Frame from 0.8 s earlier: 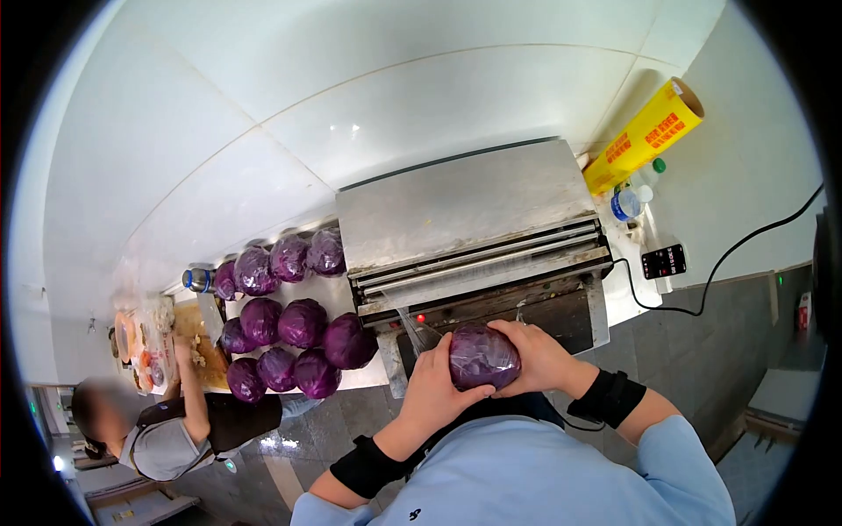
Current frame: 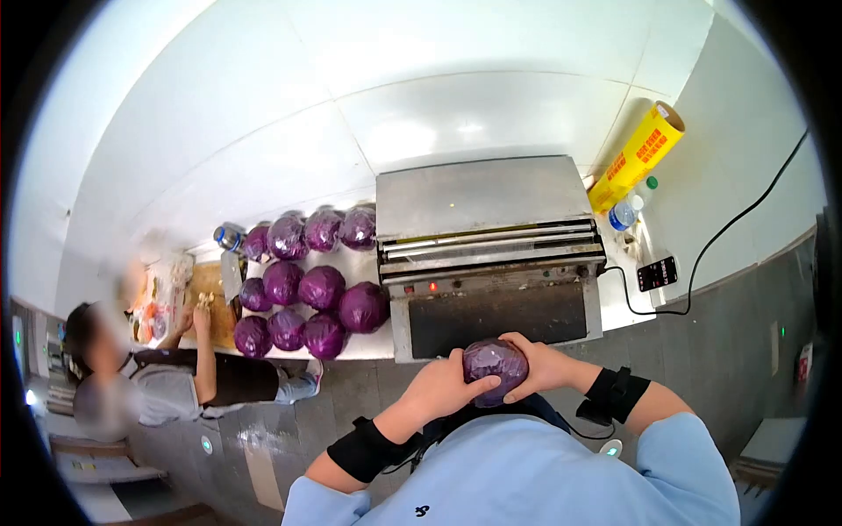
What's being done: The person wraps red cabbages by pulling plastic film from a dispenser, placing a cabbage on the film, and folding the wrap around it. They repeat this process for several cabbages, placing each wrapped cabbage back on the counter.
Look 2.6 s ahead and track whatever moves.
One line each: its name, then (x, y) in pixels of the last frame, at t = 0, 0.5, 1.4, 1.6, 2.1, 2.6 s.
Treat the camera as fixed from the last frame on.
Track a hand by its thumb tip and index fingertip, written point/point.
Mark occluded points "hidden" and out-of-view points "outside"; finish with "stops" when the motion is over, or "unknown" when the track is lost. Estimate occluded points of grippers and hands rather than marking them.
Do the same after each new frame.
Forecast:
red cabbage in plastic wrap: (495, 371) (564, 403) (588, 418) (600, 412) (601, 402) (560, 393)
left hand: (494, 379)/(464, 353) (515, 414)/(512, 417) (556, 369)/(563, 349) (577, 437)/(545, 374) (579, 440)/(548, 349) (500, 435)/(529, 345)
right hand: (507, 400)/(499, 338) (598, 406)/(546, 384) (616, 457)/(602, 377) (617, 451)/(607, 368) (616, 441)/(616, 356) (652, 345)/(614, 333)

